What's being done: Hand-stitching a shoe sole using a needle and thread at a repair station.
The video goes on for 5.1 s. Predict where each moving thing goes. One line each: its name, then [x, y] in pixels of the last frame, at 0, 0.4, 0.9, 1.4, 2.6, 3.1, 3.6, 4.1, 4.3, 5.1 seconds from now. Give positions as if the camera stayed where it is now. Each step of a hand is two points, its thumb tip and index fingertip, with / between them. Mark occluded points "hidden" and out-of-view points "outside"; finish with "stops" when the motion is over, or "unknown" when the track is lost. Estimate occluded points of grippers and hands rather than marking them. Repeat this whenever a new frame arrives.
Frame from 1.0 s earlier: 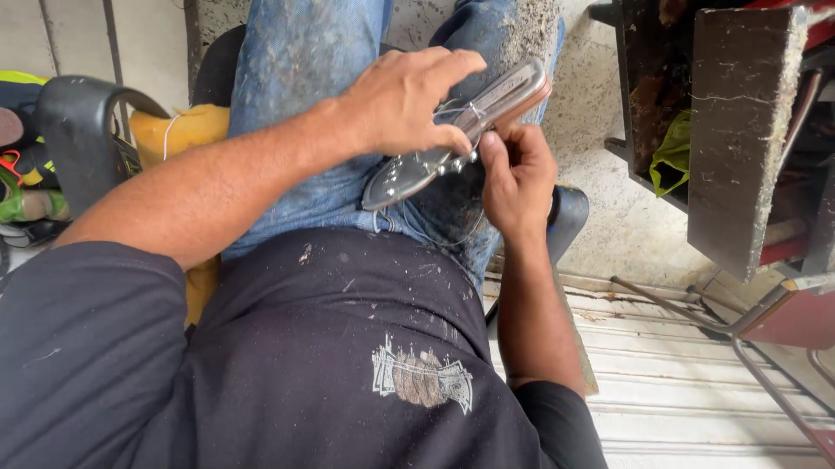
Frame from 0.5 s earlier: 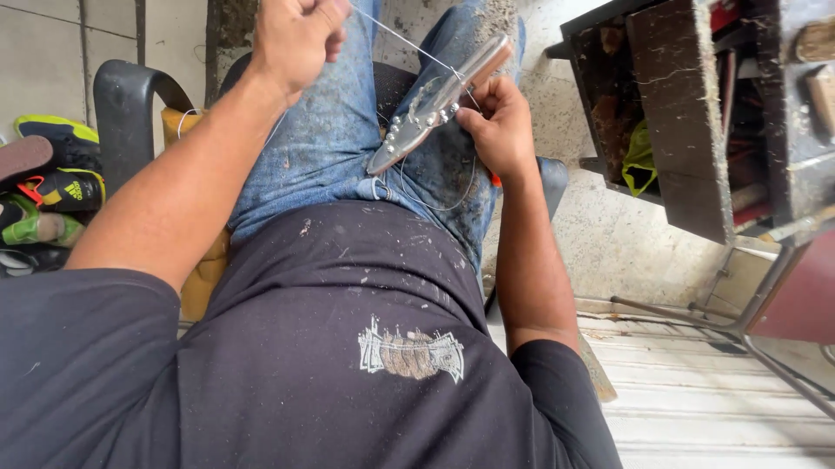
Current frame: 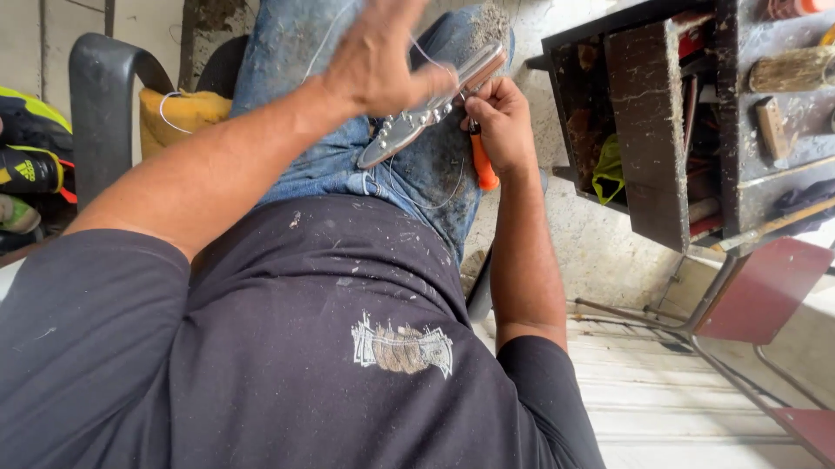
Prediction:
silver beaded sandal with brown sole: [432, 107] [424, 86] [433, 82] [436, 68] [456, 97] [458, 111] [451, 111] [449, 112] [450, 114] [445, 123]
orange-handled stitching awl: [481, 156] [471, 157] [493, 140] [503, 127] hidden hidden hidden hidden hidden [556, 145]
white stitching thread: [420, 50] [312, 49] [302, 44] [294, 49] [370, 18] [427, 41] [435, 43] [347, 60] [344, 64] [349, 84]
left hand: [458, 110]/[457, 8] [411, 110]/[436, 44] [427, 105]/[442, 47] [431, 94]/[441, 36] [479, 111]/[467, 51] unknown
right hand: [467, 101]/[480, 102] [460, 119]/[475, 92] [434, 162]/[454, 125] [555, 135]/[553, 122] [488, 90]/[497, 100] [481, 91]/[489, 97] [472, 92]/[477, 105] [470, 93]/[478, 107] [473, 96]/[478, 106] [455, 92]/[507, 114]

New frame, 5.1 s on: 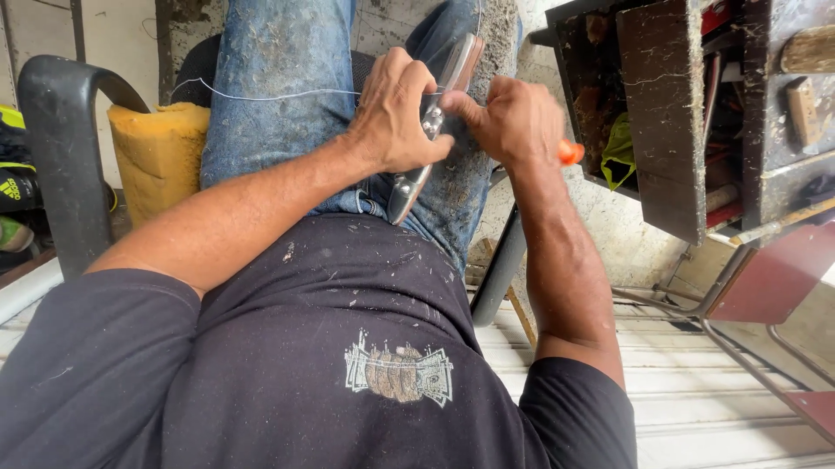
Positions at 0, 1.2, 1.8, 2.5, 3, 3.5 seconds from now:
silver beaded sandal with brown sole: [434, 128] [395, 96] [395, 97] [394, 98] [401, 99] [401, 104]
orange-handled stitching awl: [555, 149] [440, 225] stops
white stitching thread: [326, 91] [427, 82] [443, 73] [444, 78] [432, 89] [431, 123]
left hand: [444, 133]/[424, 86] [399, 86]/[398, 56] [404, 97]/[401, 54] [404, 98]/[401, 52] [407, 103]/[406, 49] [402, 99]/[409, 42]
right hand: [444, 94]/[501, 115] [458, 102]/[454, 101] [461, 83]/[491, 65] [468, 74]/[488, 58] [466, 101]/[474, 90] [444, 193]/[446, 190]

